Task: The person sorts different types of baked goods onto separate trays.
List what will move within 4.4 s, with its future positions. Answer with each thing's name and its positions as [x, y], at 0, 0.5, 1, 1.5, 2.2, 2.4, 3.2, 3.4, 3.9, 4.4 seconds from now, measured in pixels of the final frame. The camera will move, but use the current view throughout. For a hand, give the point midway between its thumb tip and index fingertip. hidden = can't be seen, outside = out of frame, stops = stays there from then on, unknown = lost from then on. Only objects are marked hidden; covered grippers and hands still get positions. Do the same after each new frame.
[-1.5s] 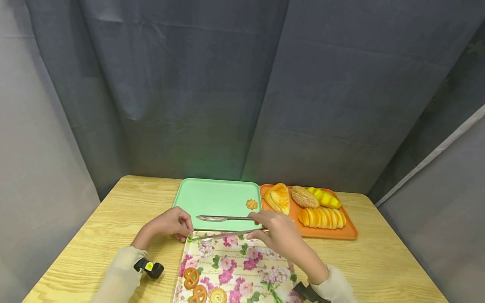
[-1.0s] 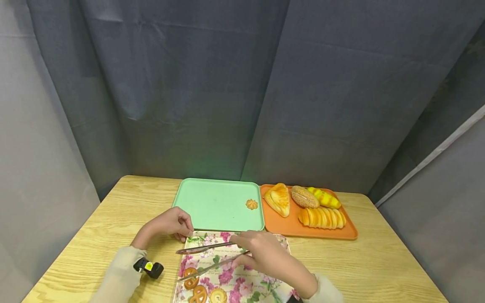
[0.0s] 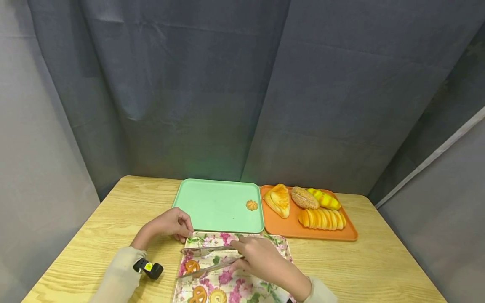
metal tongs: [212, 258] [212, 262] [213, 257] [212, 257] [214, 254] [220, 244] [258, 210] [262, 210] [269, 211] [271, 212]
pretzel-shaped cookie: [192, 268] [192, 268] [192, 264] [193, 262] [196, 260] [200, 249] [239, 212] [243, 212] [251, 214] [254, 214]
right hand: [237, 254] [237, 257] [238, 253] [239, 251] [240, 249] [244, 241] [279, 211] [283, 210] [287, 210] [290, 211]

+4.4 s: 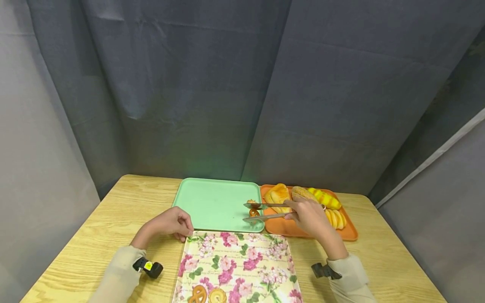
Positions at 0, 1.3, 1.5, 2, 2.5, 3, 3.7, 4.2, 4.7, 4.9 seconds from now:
metal tongs: [271, 211] [272, 211] [271, 211] [264, 211] [236, 233] [220, 264] [216, 275] stops
right hand: [290, 210] [289, 210] [290, 210] [283, 211] [261, 228] [246, 252] [241, 264] stops

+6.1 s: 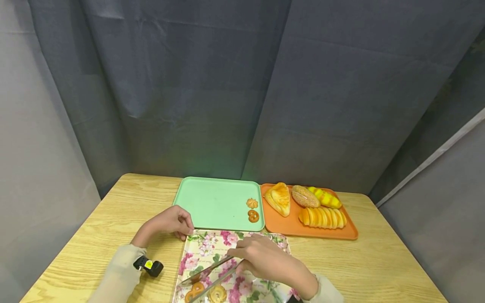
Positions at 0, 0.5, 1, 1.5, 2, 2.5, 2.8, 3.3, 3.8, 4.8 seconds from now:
metal tongs: [214, 274] [213, 274] [213, 270] [227, 238] [239, 219] [244, 213] [248, 213] [249, 214] [249, 215] [238, 245]
pretzel-shaped cookie: [195, 292] [193, 292] [194, 287] [205, 247] [216, 223] [224, 215] [227, 215] [229, 217] [228, 221] [228, 221]
right hand: [238, 263] [238, 263] [240, 259] [251, 233] [262, 217] [266, 213] [267, 212] [268, 212] [267, 214] [260, 237]

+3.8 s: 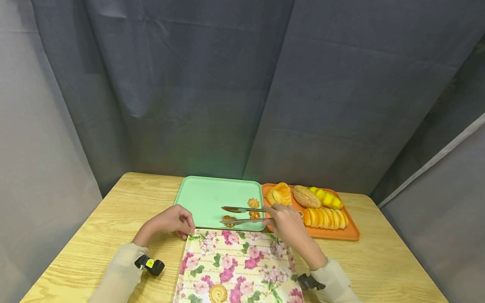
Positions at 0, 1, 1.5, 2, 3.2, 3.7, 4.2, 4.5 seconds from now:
metal tongs: [250, 215] [240, 245] [239, 257] [237, 265] [235, 265] [236, 260] [237, 243] [238, 231]
round swirl cookie: [218, 294] [218, 294] [218, 294] [218, 294] [215, 289] [217, 279] [215, 259] [215, 241]
right hand: [268, 214] [261, 237] [259, 243] [258, 250] [258, 248] [258, 242] [261, 233] [263, 224]

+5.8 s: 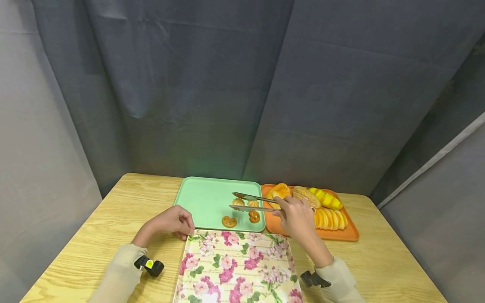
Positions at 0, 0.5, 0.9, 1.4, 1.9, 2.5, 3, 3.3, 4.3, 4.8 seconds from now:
metal tongs: [259, 204] [261, 207] [261, 208] [261, 210] [261, 209] [262, 206] [266, 207] [276, 207] [321, 236] [322, 243]
round swirl cookie: [238, 204] [241, 207] [241, 210] [241, 211] stops
right hand: [279, 204] [280, 206] [280, 208] [279, 208] [279, 208] [280, 208] [284, 208] [294, 208] [337, 231] [339, 239]

